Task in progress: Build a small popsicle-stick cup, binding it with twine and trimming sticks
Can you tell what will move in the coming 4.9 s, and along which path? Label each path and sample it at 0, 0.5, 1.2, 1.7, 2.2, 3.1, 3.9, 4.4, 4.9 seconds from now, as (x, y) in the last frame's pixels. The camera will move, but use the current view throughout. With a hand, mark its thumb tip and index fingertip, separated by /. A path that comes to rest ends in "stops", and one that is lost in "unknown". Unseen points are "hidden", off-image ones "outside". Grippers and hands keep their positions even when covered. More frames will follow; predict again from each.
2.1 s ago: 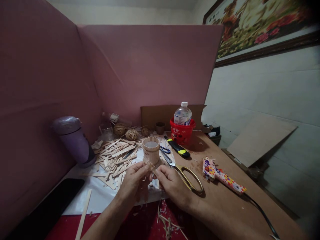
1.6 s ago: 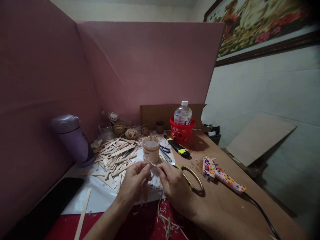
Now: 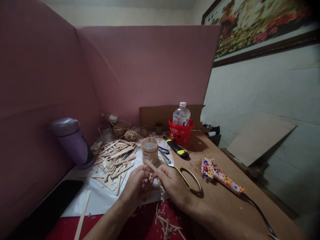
wooden popsicle stick: (154, 168) (157, 164) (160, 162) (159, 161) (157, 163) (151, 170) (153, 168) (147, 184) (153, 175)
left hand: (151, 176)/(151, 173) (152, 167)/(157, 171) (156, 173)/(158, 179) unknown
right hand: (157, 168)/(156, 179) (159, 165)/(158, 175) (160, 161)/(158, 170) (162, 160)/(160, 168) (159, 163)/(161, 170) (155, 172)/(155, 179) (157, 168)/(157, 179) (158, 168)/(157, 169) (157, 172)/(155, 171)

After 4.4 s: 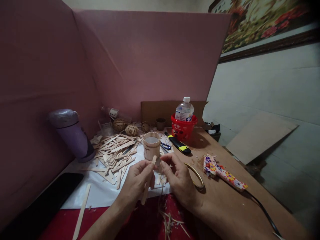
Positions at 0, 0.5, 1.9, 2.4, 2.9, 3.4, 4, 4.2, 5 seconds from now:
wooden popsicle stick: (149, 179) (155, 170) (158, 168) (157, 165) (146, 166) (152, 164) (156, 166) (157, 166) (149, 172)
left hand: (156, 162)/(156, 171) (158, 171)/(162, 175) (156, 173)/(160, 177) (159, 165)/(158, 174) (152, 160)/(151, 167) (154, 163)/(156, 169) (157, 171)/(160, 175) (158, 173)/(161, 177) (153, 162)/(154, 165)
right hand: (161, 162)/(159, 164) (159, 167)/(157, 166) (162, 168)/(160, 172) (161, 166)/(161, 168) (161, 167)/(162, 171) (156, 169)/(162, 174) (157, 164)/(159, 170) (159, 166)/(163, 172) (157, 177)/(162, 182)

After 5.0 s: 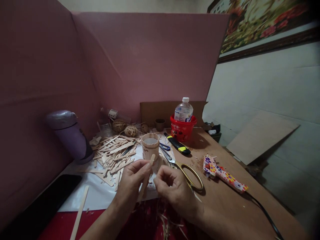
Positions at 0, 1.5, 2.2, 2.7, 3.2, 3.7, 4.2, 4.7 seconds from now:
wooden popsicle stick: (147, 173) (152, 172) (154, 168) (155, 166) (153, 169) (156, 164) (163, 163) (165, 162)
left hand: (152, 164)/(152, 167) (149, 170)/(147, 177) (148, 162)/(148, 169) (166, 224)/(173, 224) (146, 166)/(152, 163) (143, 170)/(147, 172) (152, 173)/(154, 182) (155, 173)/(155, 183)
right hand: (155, 179)/(160, 184) (154, 179)/(151, 185) (152, 171)/(155, 179) (155, 167)/(154, 174) (154, 169)/(152, 178) (158, 161)/(156, 164) (160, 159)/(157, 167) (161, 158)/(159, 166)

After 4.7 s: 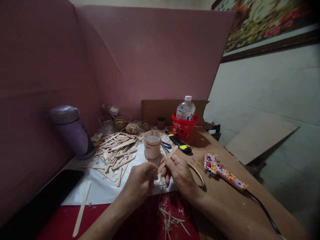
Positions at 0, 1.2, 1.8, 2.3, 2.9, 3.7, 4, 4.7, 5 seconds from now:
wooden popsicle stick: (167, 159) (164, 177) (159, 177) (159, 174) (156, 166) (158, 160) (159, 159) (156, 167) (156, 167)
left hand: (157, 169)/(157, 179) (162, 174)/(164, 177) (155, 163)/(155, 168) (156, 162)/(155, 170) (154, 162)/(152, 172) (157, 181)/(150, 199) outside (155, 161)/(153, 165) (155, 162)/(152, 164)
right hand: (164, 155)/(161, 163) (159, 165)/(162, 177) (154, 170)/(158, 188) (155, 169)/(155, 184) (156, 172)/(160, 183) (159, 162)/(158, 178) (160, 161)/(158, 176) (156, 171)/(160, 186) (156, 172)/(160, 186)

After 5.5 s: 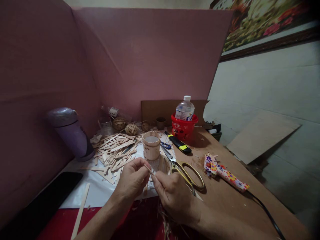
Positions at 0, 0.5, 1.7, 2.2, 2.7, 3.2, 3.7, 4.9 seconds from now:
right hand: (153, 177)/(155, 188) (155, 169)/(158, 187) (153, 171)/(155, 191) (155, 169)/(156, 187) (153, 169)/(157, 187) (153, 172)/(156, 190) (153, 173)/(156, 190) (153, 170)/(156, 188)

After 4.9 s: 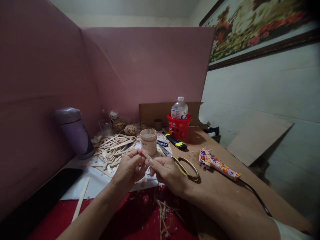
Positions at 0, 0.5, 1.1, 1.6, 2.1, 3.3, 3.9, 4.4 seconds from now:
left hand: (149, 158)/(147, 157) (152, 153)/(149, 166) (149, 155)/(149, 165) (154, 155)/(150, 156) (149, 161)/(145, 167) (148, 150)/(147, 158) (146, 148)/(146, 154) (143, 147)/(141, 157)
right hand: (149, 159)/(152, 176) (151, 160)/(152, 173) (152, 157)/(153, 173) (156, 157)/(154, 171) (151, 163)/(153, 177) (149, 159)/(149, 175) (145, 158)/(149, 168) (149, 158)/(152, 166)

